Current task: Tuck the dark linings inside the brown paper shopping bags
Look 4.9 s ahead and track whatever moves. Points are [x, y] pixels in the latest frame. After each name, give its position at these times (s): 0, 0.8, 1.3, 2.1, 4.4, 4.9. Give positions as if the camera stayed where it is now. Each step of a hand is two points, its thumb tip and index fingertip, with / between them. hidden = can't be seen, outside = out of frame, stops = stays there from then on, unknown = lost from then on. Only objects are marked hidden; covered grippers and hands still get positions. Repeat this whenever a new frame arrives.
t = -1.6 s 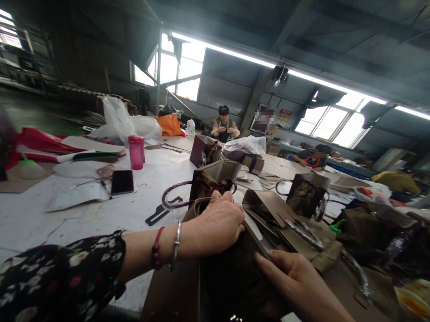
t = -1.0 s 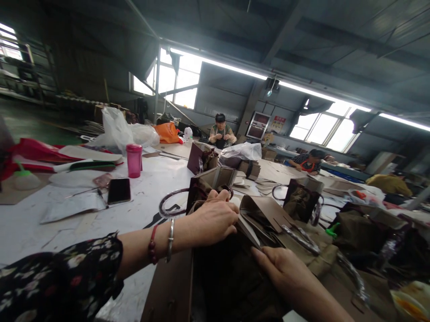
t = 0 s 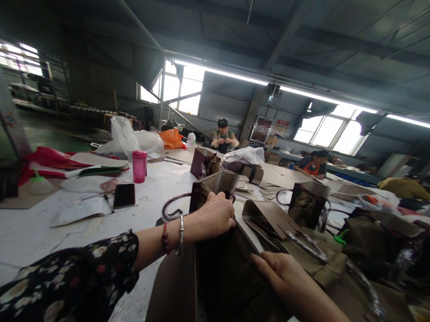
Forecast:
brown bag with dark lining: [219, 273] [228, 269] [216, 294] [222, 291] [160, 277] [152, 264]
left hand: [234, 223]/[229, 225] [231, 223]/[224, 229] [223, 220]/[220, 223] [225, 217]/[224, 223] [92, 267]/[111, 270] [96, 254]/[118, 240]
right hand: [252, 256]/[266, 281] [238, 234]/[238, 245] [238, 234]/[236, 243] [238, 233]/[237, 243] [199, 236]/[208, 235] [184, 218]/[175, 222]

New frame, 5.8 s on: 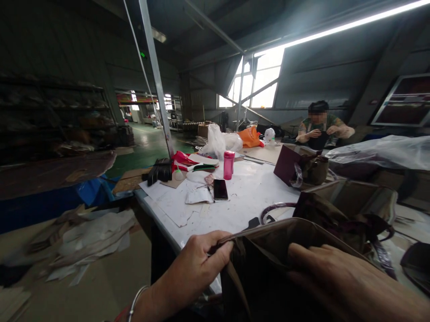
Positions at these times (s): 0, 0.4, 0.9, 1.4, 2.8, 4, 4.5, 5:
brown bag with dark lining: [286, 282] [288, 276] [300, 278] [301, 285] [315, 313] outside outside [325, 309]
left hand: [232, 245]/[241, 245] [237, 244]/[244, 234] [241, 241]/[246, 239] [248, 245]/[247, 261] [286, 258]/[287, 267] [286, 264]/[286, 275] [290, 271]/[282, 282] [297, 240]/[289, 249]
right hand: [294, 271]/[292, 278] [282, 267]/[274, 265] [278, 287]/[260, 283] [277, 243]/[276, 256] [289, 244]/[295, 255] [302, 239]/[304, 247] [311, 246]/[307, 248] [331, 248]/[323, 232]

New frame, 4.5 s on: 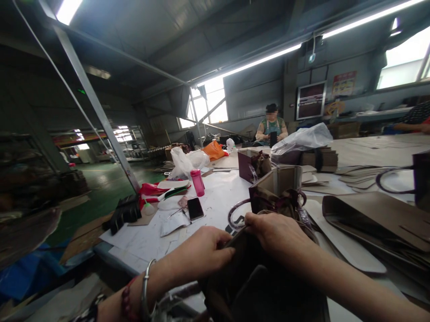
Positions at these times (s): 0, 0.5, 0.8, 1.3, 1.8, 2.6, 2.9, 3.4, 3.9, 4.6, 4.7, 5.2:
brown bag with dark lining: [263, 279] [265, 270] [263, 269] [261, 271] [264, 264] [264, 303] [279, 301] [274, 289] [268, 274] [265, 271] stops
left hand: [235, 253]/[235, 265] [242, 228]/[240, 237] [240, 231]/[241, 240] [239, 236]/[240, 245] [259, 231]/[269, 235] [243, 253]/[253, 256] [248, 239]/[249, 250] [245, 231]/[257, 234] [244, 231]/[258, 232] [250, 228]/[258, 234] [252, 228]/[256, 234] [254, 226]/[257, 235]
right hand: [251, 228]/[251, 231] [263, 223]/[258, 214] [261, 217]/[254, 212] [260, 217]/[256, 222] [262, 225]/[259, 225] [279, 243]/[276, 244] [284, 241]/[280, 242] [286, 242]/[270, 221] [279, 236]/[275, 236] [277, 231]/[276, 234] [277, 230]/[276, 233] [281, 228]/[285, 232]

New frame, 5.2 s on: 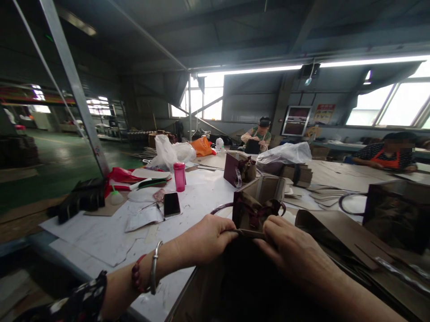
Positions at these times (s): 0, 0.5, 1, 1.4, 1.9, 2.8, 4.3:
brown bag with dark lining: [242, 286] [245, 288] [246, 285] [251, 288] [251, 284] [258, 276] [260, 289]
left hand: [236, 235]/[238, 245] [236, 233]/[234, 243] [235, 233]/[234, 243] [236, 233]/[237, 245] [237, 234]/[233, 246] [248, 238]/[257, 243] [245, 236]/[249, 244]
right hand: [262, 240]/[266, 245] [263, 257]/[264, 249] [272, 259]/[271, 261] [272, 257]/[278, 268] [272, 257]/[279, 271] [273, 251]/[274, 262] [284, 252]/[289, 270]

